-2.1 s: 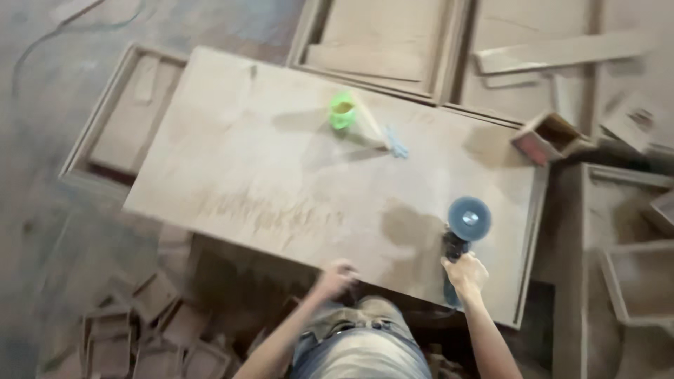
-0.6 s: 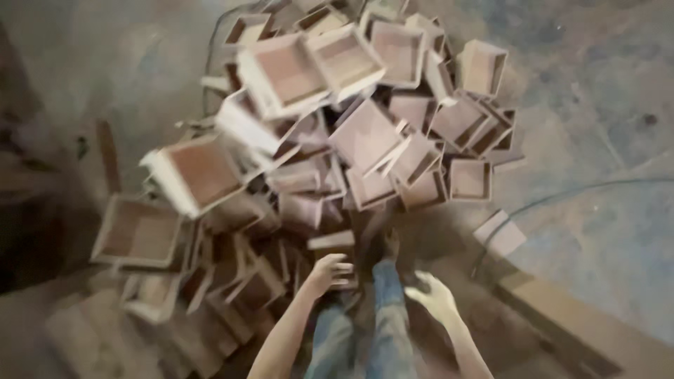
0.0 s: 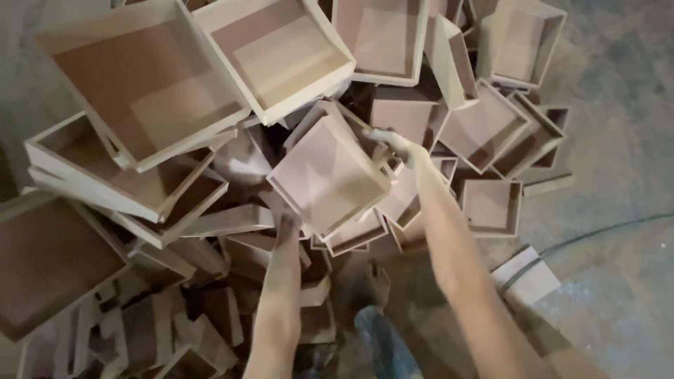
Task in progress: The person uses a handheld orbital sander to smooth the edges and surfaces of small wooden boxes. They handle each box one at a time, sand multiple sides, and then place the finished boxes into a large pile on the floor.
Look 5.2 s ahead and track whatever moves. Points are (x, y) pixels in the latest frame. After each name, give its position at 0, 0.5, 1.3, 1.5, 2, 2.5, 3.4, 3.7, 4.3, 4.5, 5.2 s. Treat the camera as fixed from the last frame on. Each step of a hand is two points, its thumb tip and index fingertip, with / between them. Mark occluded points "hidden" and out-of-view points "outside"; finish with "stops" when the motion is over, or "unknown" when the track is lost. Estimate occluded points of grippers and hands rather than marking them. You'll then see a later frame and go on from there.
stack of wooden boxes: (329, 175) (327, 183) outside outside outside outside hidden hidden hidden hidden hidden
pair of small wooden boxes: hidden hidden hidden hidden hidden hidden (302, 289) (302, 289) (319, 277) (336, 239) (342, 234)
nested wooden boxes: hidden hidden hidden hidden hidden hidden (408, 218) (408, 218) (408, 218) (408, 218) (416, 203)
small brown wooden box: (314, 321) (314, 321) (314, 321) (314, 321) (314, 321) (314, 321) (314, 321) (314, 321) (306, 314) (346, 323) (427, 235)
left hand: (279, 190)/(293, 193) (283, 208)/(295, 208) outside/(438, 364) outside outside outside outside (284, 323)/(279, 295) (290, 276)/(297, 250) (331, 205)/(337, 194) (324, 223)/(327, 191)
right hand: (366, 134)/(365, 134) (381, 150)/(377, 151) outside outside outside outside outside (330, 359)/(339, 342) (325, 309)/(335, 299) (372, 333)/(379, 326) (414, 213)/(407, 208)

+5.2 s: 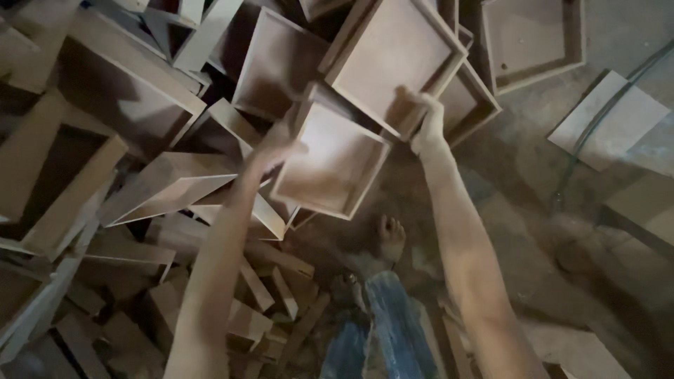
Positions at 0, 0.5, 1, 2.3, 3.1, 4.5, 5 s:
pair of small wooden boxes: (331, 160) (329, 245) (323, 311) (298, 361) outside hidden hidden
nested wooden boxes: (395, 61) (384, 72) (376, 79) outside outside hidden hidden
left hand: (302, 155)/(296, 112) (307, 258)/(278, 217) (308, 335)/(271, 291) (253, 335)/(237, 299) outside outside outside
right hand: (422, 96)/(411, 93) (399, 113)/(423, 114) (418, 63)/(429, 16) outside outside outside outside

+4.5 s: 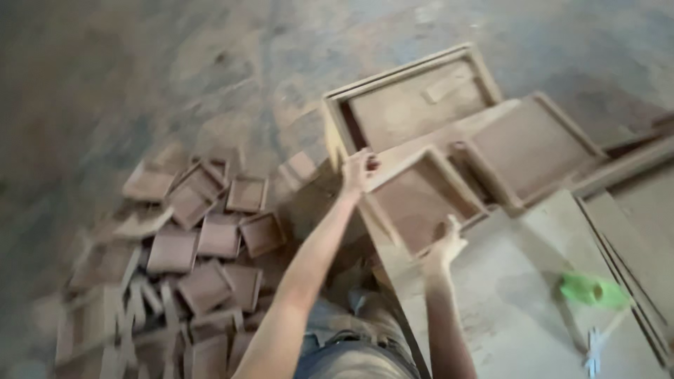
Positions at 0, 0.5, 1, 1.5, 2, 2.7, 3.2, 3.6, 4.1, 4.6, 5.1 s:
stack of larger wooden boxes: outside outside outside (104, 376) (111, 378) outside outside (155, 364) (192, 341) (227, 337) (270, 287)
stack of pale wooden boxes: (84, 322) (84, 322) (84, 322) (88, 316) (96, 310) (74, 349) (109, 308) (123, 294) (146, 297) (169, 295) (310, 247)
left hand: (369, 151)/(376, 158) (316, 210)/(325, 214) outside outside outside/(85, 378) outside outside (138, 378)/(139, 366) (176, 356)/(162, 351) (209, 358)/(196, 353) (259, 277)/(254, 233)
right hand: (452, 218)/(457, 229) (375, 240)/(390, 234) (195, 292)/(199, 290) (129, 310)/(136, 310) (148, 303)/(146, 310) (119, 352)/(131, 349) (146, 323)/(152, 322) (159, 309)/(160, 310) (180, 302)/(187, 305) (212, 302)/(213, 306) (323, 301)/(327, 287)

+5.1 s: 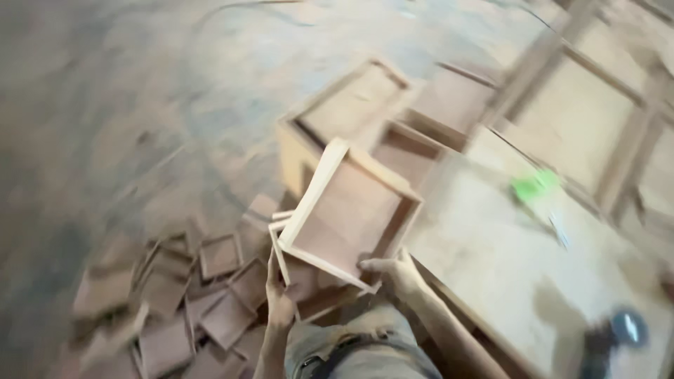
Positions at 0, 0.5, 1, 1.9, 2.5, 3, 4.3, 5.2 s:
stack of larger wooden boxes: (311, 290) (447, 257) (447, 227) (465, 221) stops
stack of pale wooden boxes: (348, 216) (514, 247) (492, 214) (513, 167) stops
small brown wooden box: (251, 282) (251, 282) (251, 282) (251, 282) (251, 282) (251, 282) (446, 157) (456, 105)
small pinkish wooden box: (204, 307) (204, 307) (204, 307) (204, 307) (204, 307) (229, 306) (366, 225) (415, 167)
shallow square wooden box: (202, 364) (202, 364) (202, 364) (202, 364) (202, 364) (216, 358) hidden (293, 297)
left hand: (300, 281)/(278, 244) (447, 241)/(442, 216) (473, 210)/(473, 188) (337, 335)/(325, 322) (275, 356)/(275, 362) (212, 370)/outside unknown
right hand: (371, 267)/(367, 256) (494, 283)/(485, 281) (486, 238)/(472, 246) (470, 214)/(490, 204) (310, 321)/(310, 313) (244, 299)/(256, 288) (405, 207)/(412, 205) (439, 147)/(444, 144)

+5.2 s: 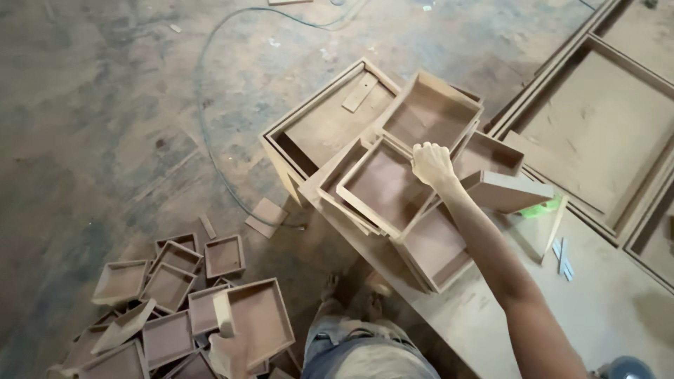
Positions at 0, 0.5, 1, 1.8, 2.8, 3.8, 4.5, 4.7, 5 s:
handheld disc sander: (626, 370) (626, 370) (626, 370) outside outside outside (571, 369) (572, 378) outside
shallow square wooden box: (253, 321) (274, 218) (529, 333) (560, 333) (588, 350) (560, 340) (560, 362) (555, 361) (549, 354)
left hand: (238, 317)/(221, 334) (242, 252)/(232, 232) (482, 293)/(472, 284) (491, 311)/(501, 305) outside (503, 323)/(513, 303) (500, 331)/(511, 323) (492, 330)/(501, 322) (492, 327)/(501, 322)
right hand: (413, 160)/(420, 157) (442, 214)/(446, 207) (544, 365)/(549, 353) outside outside outside (542, 378)/(572, 345) outside/(577, 360) outside/(611, 373)

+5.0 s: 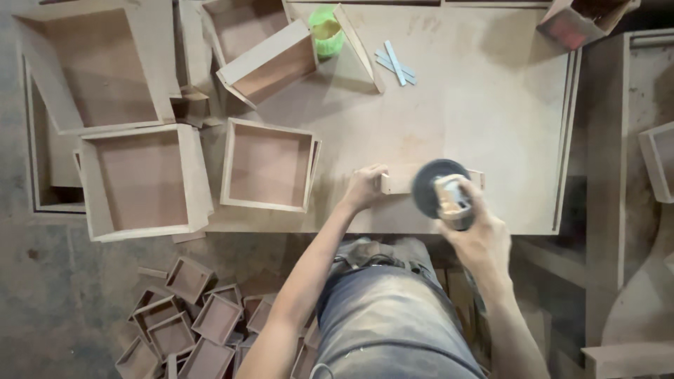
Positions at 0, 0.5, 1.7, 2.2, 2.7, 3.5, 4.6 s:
handheld disc sander: (453, 202) (469, 211) (533, 228) (593, 273) (538, 220) (468, 186) (583, 258)
shallow square wooden box: (427, 181) (429, 180) (425, 183) (433, 177) (435, 169) (424, 168) (423, 173)
left hand: (383, 184)/(387, 174) (380, 184)/(385, 177) (381, 186)/(380, 179) (414, 185)/(416, 168) (384, 190)/(389, 145) (390, 181)/(385, 159) (412, 185)/(420, 160)
right hand: (437, 222)/(461, 177) (455, 233)/(477, 190) (502, 241)/(543, 210) (559, 265)/(620, 256) (508, 225)/(556, 193) (450, 206)/(470, 159) (555, 252)/(614, 236)

